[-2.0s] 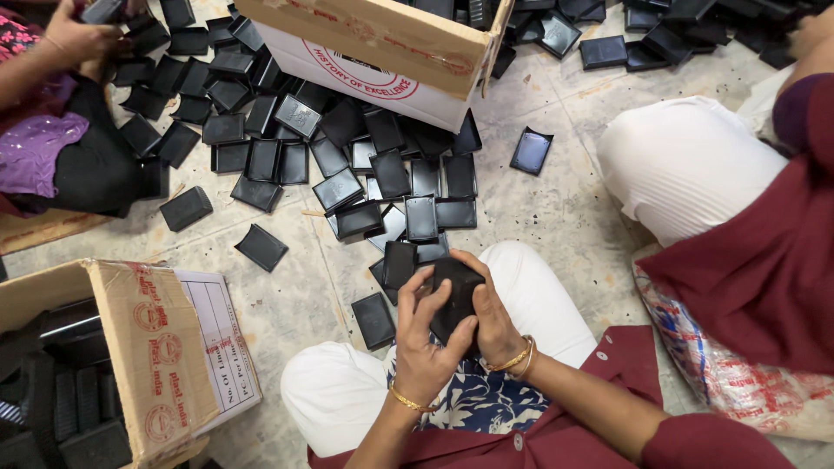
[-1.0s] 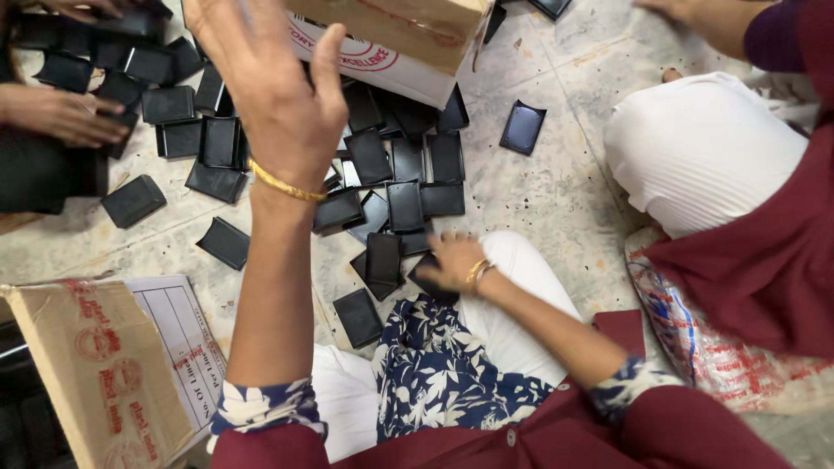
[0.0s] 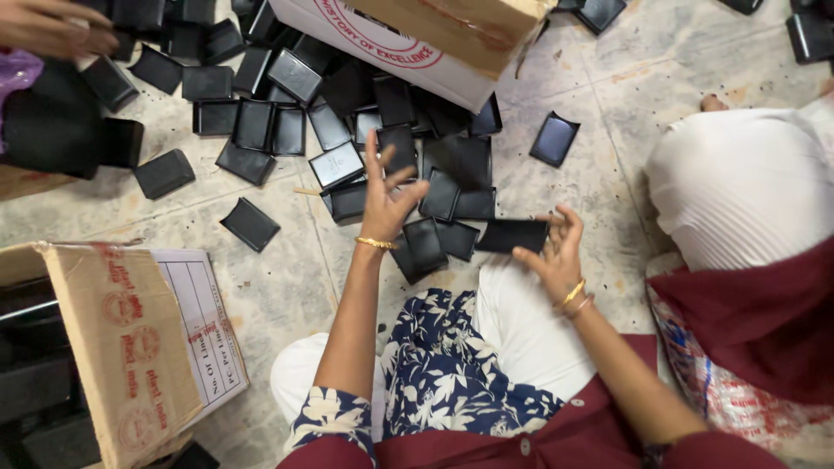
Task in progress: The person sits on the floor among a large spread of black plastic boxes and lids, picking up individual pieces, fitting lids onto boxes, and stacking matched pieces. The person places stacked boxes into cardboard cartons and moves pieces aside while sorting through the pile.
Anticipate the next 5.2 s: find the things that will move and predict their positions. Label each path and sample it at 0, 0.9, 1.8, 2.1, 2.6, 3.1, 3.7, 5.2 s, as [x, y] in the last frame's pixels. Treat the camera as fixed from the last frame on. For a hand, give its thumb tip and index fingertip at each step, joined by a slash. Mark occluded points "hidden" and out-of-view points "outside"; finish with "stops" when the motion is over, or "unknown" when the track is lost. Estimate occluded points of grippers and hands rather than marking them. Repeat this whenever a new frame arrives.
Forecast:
black plastic box half: [512, 236] [493, 265] [469, 299] [461, 311] [515, 285] [513, 304] [521, 324] [506, 301]
black plastic box with ribbed side: [294, 76] [287, 85] [466, 299] [461, 309] [404, 240] hidden hidden hidden
black plastic lid: hidden hidden hidden hidden hidden hidden [336, 104] [487, 295]
left hand: [422, 189]/[370, 140] [321, 113]/[300, 83] [441, 336]/[443, 278] [443, 337]/[430, 268] [407, 277]/[338, 192] [309, 19]/outside [345, 120]/[314, 85] [518, 319]/[485, 266]
right hand: [515, 256]/[557, 208] [499, 301]/[537, 253] [472, 301]/[485, 239] [448, 306]/[459, 248] [532, 235]/[496, 233] [529, 256]/[488, 259] [546, 281]/[495, 282] [539, 300]/[503, 247]

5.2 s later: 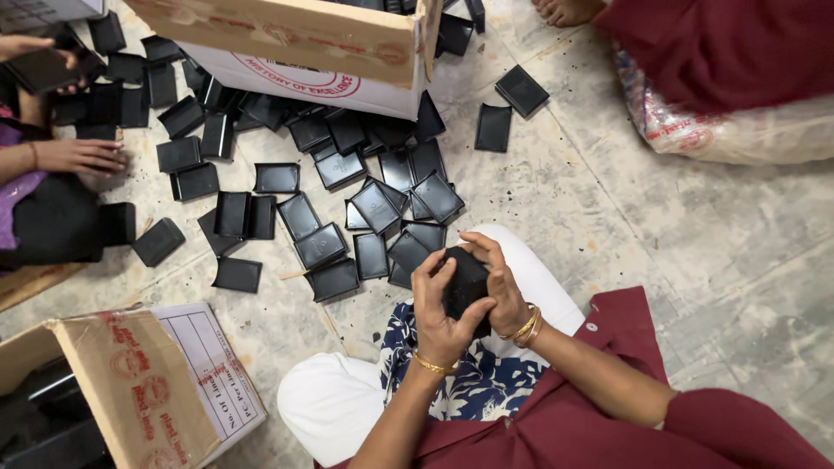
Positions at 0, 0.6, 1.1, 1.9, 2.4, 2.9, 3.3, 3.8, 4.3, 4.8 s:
black plastic box half: [469, 284] [483, 277] [198, 4] hidden hidden hidden hidden hidden hidden hidden
black plastic lid: [459, 284] [481, 274] [198, 4] hidden hidden hidden hidden hidden hidden hidden
black plastic box half: [438, 197] [438, 197] [438, 197] [404, 210] [409, 196] [404, 261] [413, 247] [404, 231] hidden hidden
black plastic lid: hidden hidden hidden [318, 156] [348, 189] [401, 292] [413, 278] [413, 265] hidden hidden
left hand: [493, 300]/[450, 258] [462, 306]/[454, 278] [209, 50]/[175, 22] [314, 155]/[317, 143] [368, 213]/[335, 177] [419, 312]/[382, 261] [438, 306]/[404, 261] [411, 276]/[401, 244] [280, 113]/[266, 82] [323, 170]/[314, 144]
right hand: [502, 277]/[468, 236] [545, 224]/[502, 251] [440, 259]/[454, 233] [412, 260]/[416, 222] [420, 254]/[422, 218] [419, 308]/[414, 246] [426, 268]/[421, 243] [453, 221]/[431, 239] [419, 265]/[427, 218] [424, 213]/[438, 191]

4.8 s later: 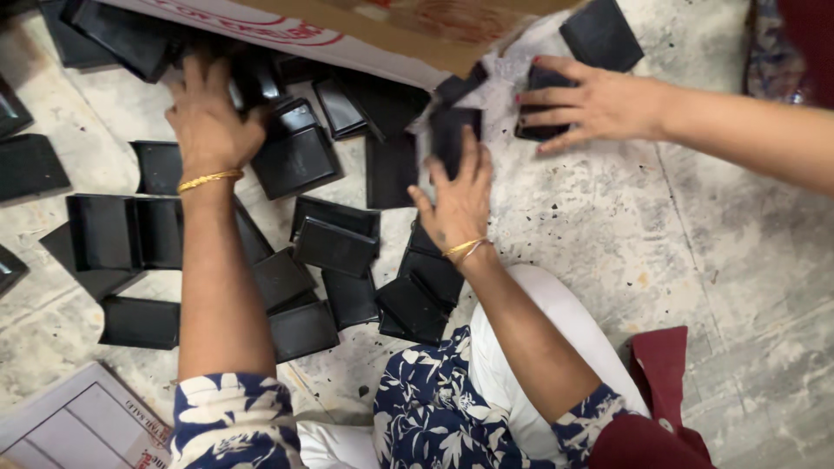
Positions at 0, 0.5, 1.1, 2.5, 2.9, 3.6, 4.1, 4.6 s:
black plastic box half: [453, 137] [455, 158] [460, 154] [386, 238] [394, 217] hidden hidden hidden
black plastic lid: hidden hidden [181, 216] [407, 221] [422, 200] hidden hidden hidden
black plastic box half: hidden hidden hidden hidden hidden hidden [272, 206] [229, 242]
left hand: [253, 111]/[232, 64] [165, 61]/[96, 25] [169, 220]/[158, 197] [438, 264]/[386, 214] [408, 248]/[375, 216] [205, 276]/[174, 274] [300, 215]/[227, 203] [247, 268]/[209, 224]
right hand: [410, 188]/[431, 156] [413, 190]/[446, 196] [449, 193]/[465, 155] [440, 227]/[431, 141] [464, 201]/[446, 155] [233, 176]/[130, 171] [309, 220]/[260, 170] [298, 225]/[259, 137]

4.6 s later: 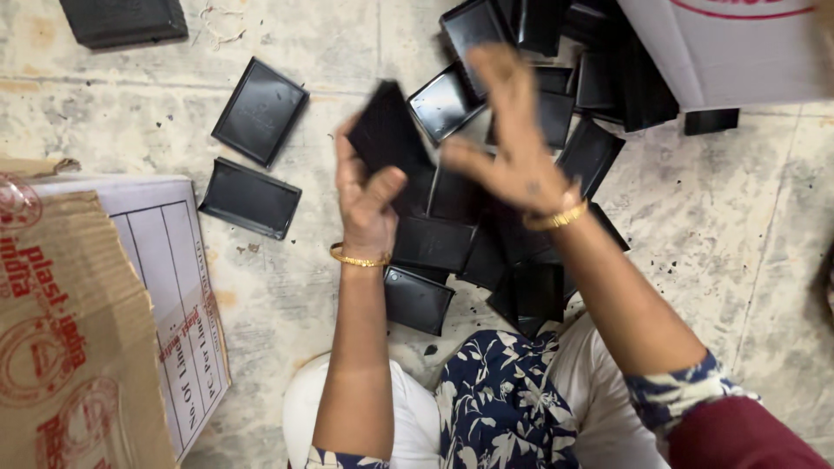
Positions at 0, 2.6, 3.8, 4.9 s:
black plastic lid: hidden [429, 193] [508, 203] hidden
black plastic box half: hidden outside [520, 205] hidden
left hand: [402, 172]/[368, 110] [402, 177]/[393, 156] [512, 248]/[515, 192] [351, 170]/[283, 121]
right hand: [444, 161]/[477, 61] [358, 10]/outside [516, 233]/[533, 170] [419, 30]/outside

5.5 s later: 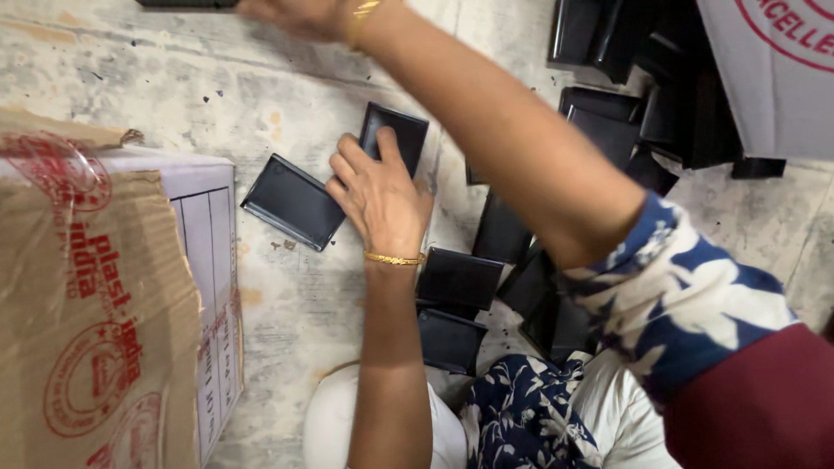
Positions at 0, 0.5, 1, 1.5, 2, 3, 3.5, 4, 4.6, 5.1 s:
black plastic lid: [394, 141] [400, 126] [615, 219] [655, 235] hidden hidden hidden hidden hidden hidden
black plastic box half: [189, 4] [485, 25] [618, 228] [631, 242] hidden hidden hidden hidden hidden hidden
black plastic box half: [507, 145] [507, 145] [507, 145] [507, 145] [507, 145] [498, 155] [492, 152] [490, 155] [473, 133] [473, 133]
black plastic box half: [450, 341] [450, 341] [450, 341] [450, 341] [450, 341] [450, 341] [450, 341] [450, 341] [556, 231] hidden
left hand: [409, 180]/[381, 136] [433, 159]/[389, 111] [549, 271]/[563, 213] [534, 264]/[545, 216] [460, 196]/[454, 142] [475, 188]/[458, 127] [474, 186]/[458, 135] [469, 179]/[456, 133] [402, 141]/[389, 119] [406, 140]/[390, 117]

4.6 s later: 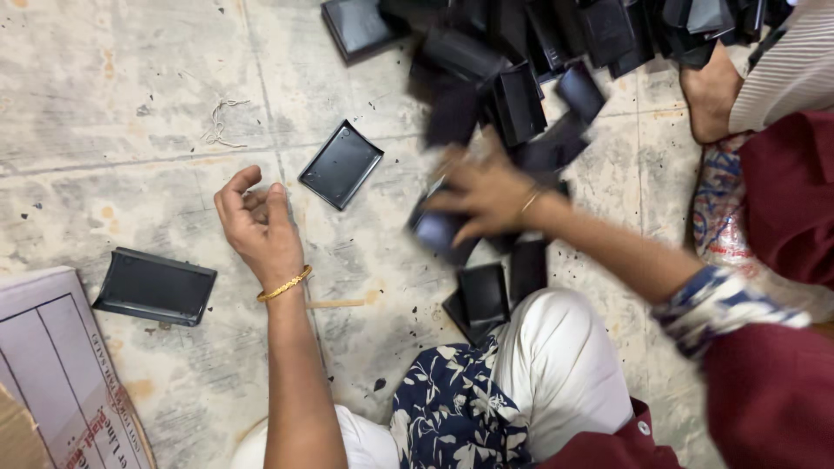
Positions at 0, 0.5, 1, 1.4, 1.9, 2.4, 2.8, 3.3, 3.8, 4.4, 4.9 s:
black plastic box half: [341, 164] [341, 164] [341, 164] [347, 162] [389, 207] [390, 201] [427, 159] hidden hidden hidden hidden
black plastic lid: [155, 287] [155, 287] [155, 287] [155, 287] [155, 287] [155, 287] [155, 287] [155, 287] [215, 220] [242, 178] [265, 181]
black plastic box half: hidden hidden hidden [511, 5] [406, 204] [407, 193] [434, 162] hidden hidden hidden hidden
left hand: [277, 189]/[257, 174] [282, 187]/[259, 171] [302, 185]/[269, 162] [352, 211]/[333, 181] [408, 228]/[359, 147] [419, 235]/[364, 148] [407, 214]/[372, 156] [284, 174]/[216, 154] [262, 226]/[198, 187] [279, 192]/[245, 196] [324, 211]/[282, 200]
right hand: [462, 238]/[434, 200] [512, 285]/[469, 283] [587, 74]/[593, 47] [488, 1]/[518, 5] [408, 257]/[405, 155] [403, 249]/[408, 146] [433, 181]/[451, 112] unknown

